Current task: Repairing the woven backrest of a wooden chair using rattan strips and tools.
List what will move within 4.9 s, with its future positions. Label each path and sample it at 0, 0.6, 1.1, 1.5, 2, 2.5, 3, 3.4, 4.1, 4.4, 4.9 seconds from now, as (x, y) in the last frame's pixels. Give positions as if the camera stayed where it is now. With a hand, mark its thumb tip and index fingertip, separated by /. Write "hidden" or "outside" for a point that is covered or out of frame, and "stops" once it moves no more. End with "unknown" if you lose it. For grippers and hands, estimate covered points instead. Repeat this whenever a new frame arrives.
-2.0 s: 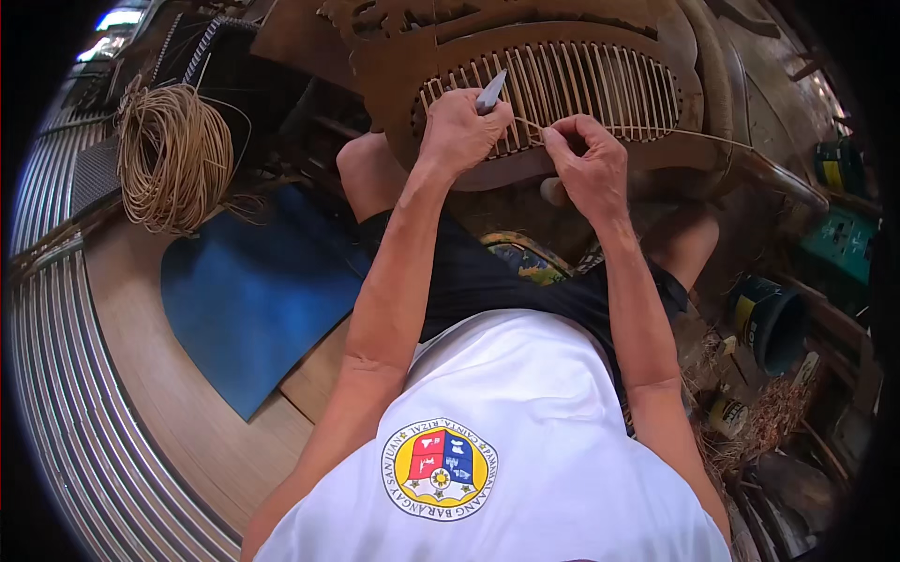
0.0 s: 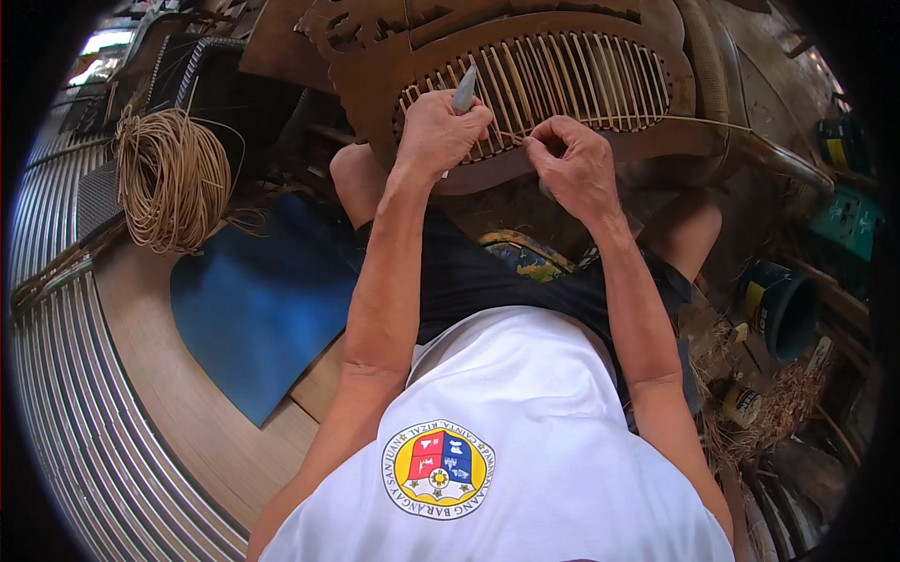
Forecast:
small metal knife: (463, 94) (468, 91) (462, 88) (443, 95) (449, 95) (426, 66) (434, 64) (436, 61) (445, 73) (417, 80) (426, 80)
left hand: (487, 112)/(484, 125) (490, 110)/(487, 121) (481, 106)/(471, 120) (471, 112)/(465, 121) (473, 107)/(471, 124) (464, 79)/(459, 87) (457, 80)/(452, 98) (458, 78)/(447, 90) (468, 95)/(458, 101) (456, 100)/(443, 107) (457, 101)/(452, 107)

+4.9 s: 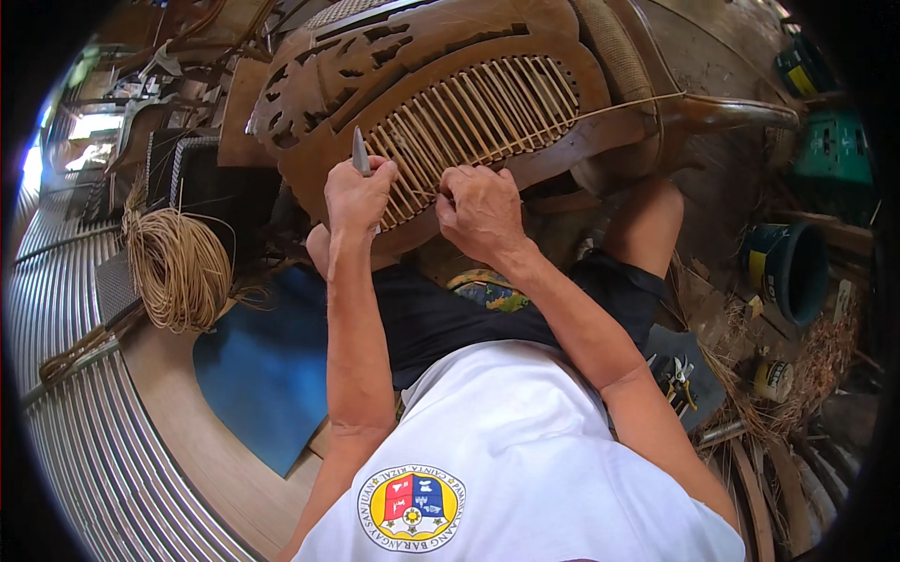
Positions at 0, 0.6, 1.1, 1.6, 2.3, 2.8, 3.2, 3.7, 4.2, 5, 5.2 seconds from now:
small metal knife: (360, 155) (371, 149) (382, 146) (393, 142) (394, 146) (375, 152) (400, 181) (380, 211) (349, 225) (365, 236) (372, 236)
thin rattan strip: (532, 136) (526, 140) (527, 138) (526, 135) (530, 136) (526, 137) (527, 138) (505, 148) (476, 163) (510, 148) (516, 146)
left hand: (391, 165)/(389, 171) (391, 168)/(394, 175) (394, 163)/(388, 176) (404, 170)/(387, 171) (404, 173)/(386, 165) (408, 171)/(401, 173) (414, 197)/(412, 199) (380, 224)/(378, 230) (370, 233)/(368, 236) (381, 223)/(371, 241) (379, 226)/(370, 241)
right hand: (445, 197)/(450, 196) (448, 195)/(454, 195) (449, 195)/(453, 193) (450, 195)/(455, 193) (448, 195)/(451, 193) (447, 197)/(452, 195) (443, 192)/(447, 189) (451, 186)/(441, 182) (478, 142)/(479, 135) (631, 114)/(629, 93) (625, 117)/(628, 104)

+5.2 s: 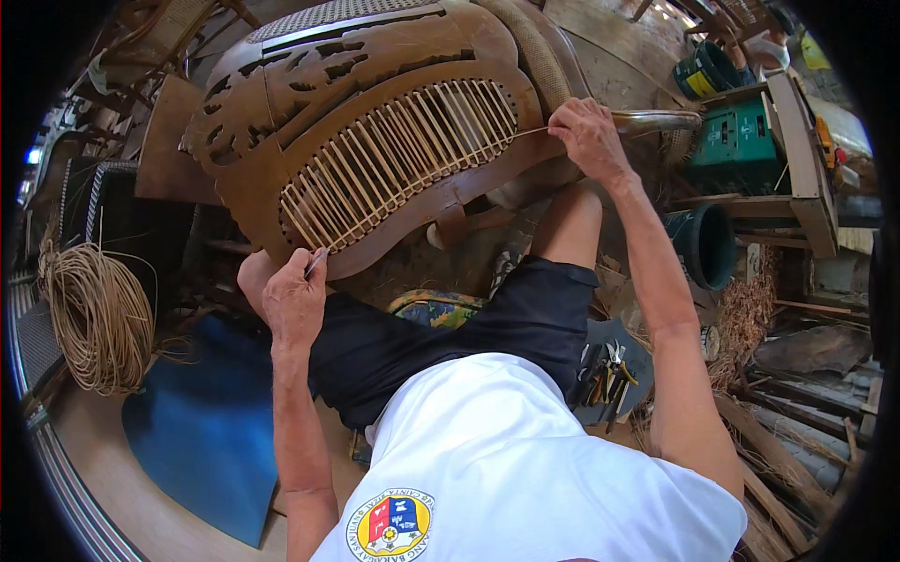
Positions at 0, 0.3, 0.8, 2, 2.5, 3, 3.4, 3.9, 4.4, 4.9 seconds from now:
small metal knife: (314, 263) (316, 265) (288, 279) (285, 287) (290, 286) (279, 284) (280, 286) (320, 252) (220, 290) (267, 290)
thin rattan strip: (457, 163) (445, 169) (428, 178) (432, 179) (424, 184) (428, 179) (428, 181) (424, 181) (422, 182) (414, 187)
left hand: (321, 251)/(310, 269) (323, 254)/(313, 271) (299, 268)/(289, 287) (300, 267)/(290, 290) (303, 266)/(298, 286) (296, 267)/(292, 287) (297, 266)/(293, 287) (334, 240)/(318, 240) (238, 279)/(243, 284) (282, 274)/(283, 281)
right hand: (550, 133)/(553, 122) (551, 125)/(562, 127) (526, 130)/(540, 133) (532, 128)/(552, 130) (550, 124)/(563, 122) (440, 191)/(431, 169) (442, 191)/(430, 180) (428, 202)/(423, 177) (515, 159)/(516, 133) (373, 241)/(361, 219)

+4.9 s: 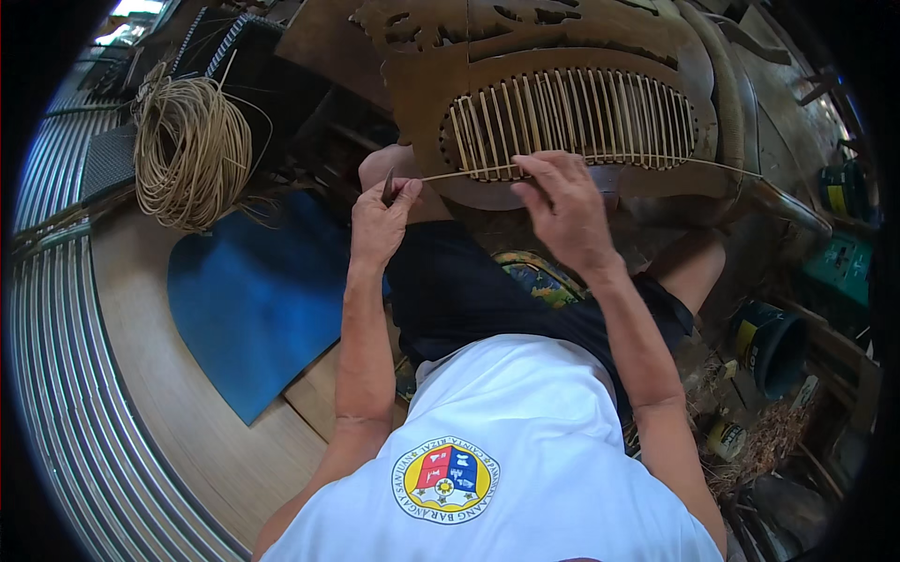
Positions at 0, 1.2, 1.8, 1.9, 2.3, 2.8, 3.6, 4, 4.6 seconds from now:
small metal knife: (388, 188) (476, 119) (488, 103) (483, 104) (483, 106) (473, 106) (469, 109) (470, 120) (469, 121)
thin rattan strip: (579, 157) (630, 155) (633, 156) (633, 155) (632, 154) (623, 154) stops
left hand: (412, 179)/(408, 186) (501, 132)/(492, 137) (503, 129)/(493, 134) (501, 130)/(491, 135) (502, 131)/(491, 137) (491, 136)/(481, 139) (490, 134)/(479, 139) (486, 140)/(474, 151) (478, 145)/(471, 150)
right hand: (522, 188)/(522, 162) (547, 169)/(548, 162) (549, 161)/(551, 157) (549, 161)/(551, 158) (542, 168)/(543, 165) (538, 171)/(538, 168) (530, 170)/(526, 166) (527, 172)/(528, 163) (529, 165)/(530, 165)

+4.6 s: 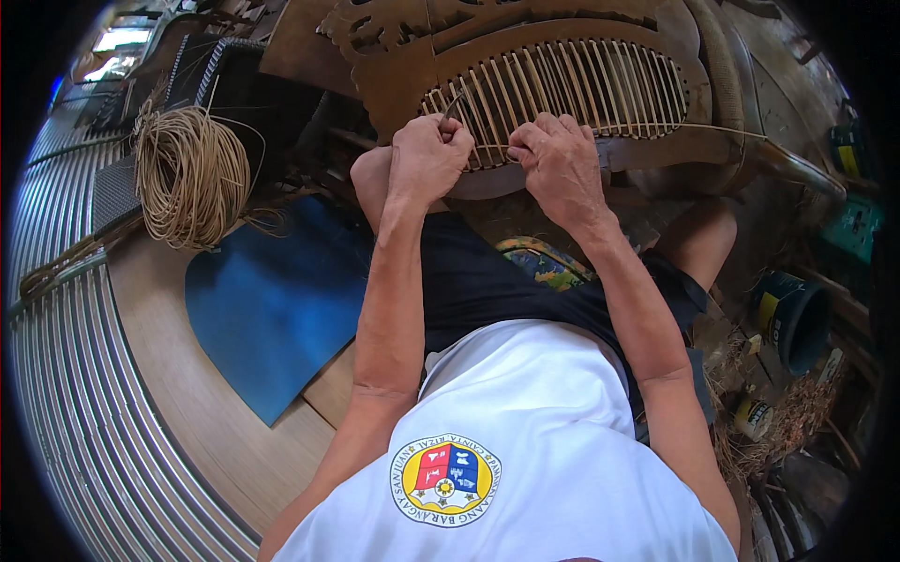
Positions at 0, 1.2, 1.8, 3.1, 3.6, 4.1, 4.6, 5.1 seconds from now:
small metal knife: (450, 111) (437, 111) (440, 111) (437, 122) (438, 109) (427, 110) (427, 110) (428, 126)
right hand: (515, 148)/(517, 148) (522, 160)/(523, 158) (524, 155)/(518, 150) (512, 149)/(505, 145) (503, 148)/(505, 145) (507, 151)/(506, 147) (506, 150)/(505, 145) (496, 148)/(499, 145)

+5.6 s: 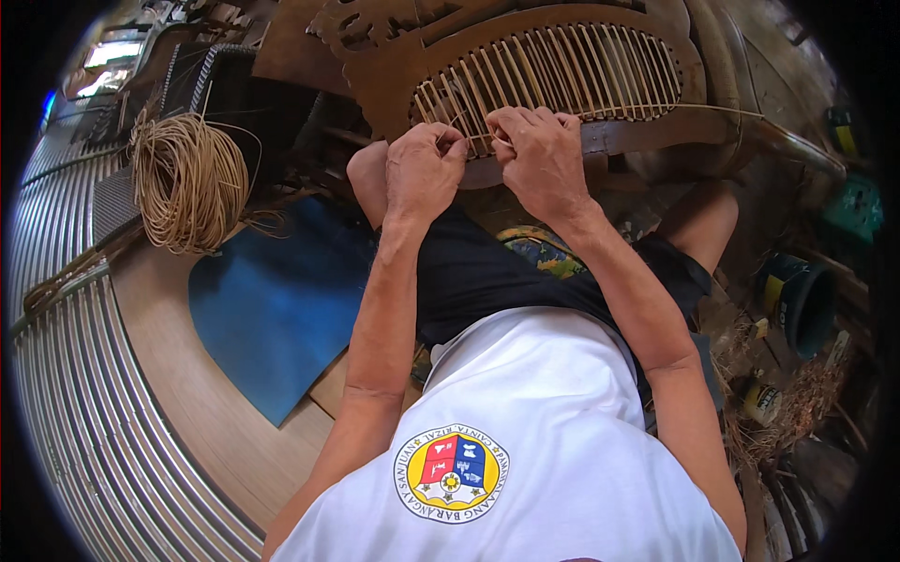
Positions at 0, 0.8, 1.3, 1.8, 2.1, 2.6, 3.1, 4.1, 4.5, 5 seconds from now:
small metal knife: (440, 140) (414, 156) (416, 168) (434, 162) (410, 158) (403, 171) (404, 119) (426, 94) (418, 100) (414, 95)
thin rattan strip: (602, 111) (586, 114) (591, 113) (581, 116) (574, 119) (554, 121) (575, 117) (593, 114) stops
left hand: (463, 144)/(451, 141) (440, 171)/(424, 167) (422, 171)/(412, 159) (433, 164)/(423, 164) (426, 162)/(418, 168) (410, 171)/(401, 172) (434, 120)/(434, 124) (448, 120)/(443, 126) (439, 123)/(439, 129) (439, 124)/(435, 131)
right hand: (494, 140)/(490, 123) (587, 135)/(590, 110) (502, 200)/(501, 141) (522, 184)/(522, 126) (521, 184)/(511, 136) (467, 163)/(458, 137) (482, 139)/(480, 133) (500, 148)/(502, 145) (487, 154)/(490, 151) (489, 161)/(492, 155)

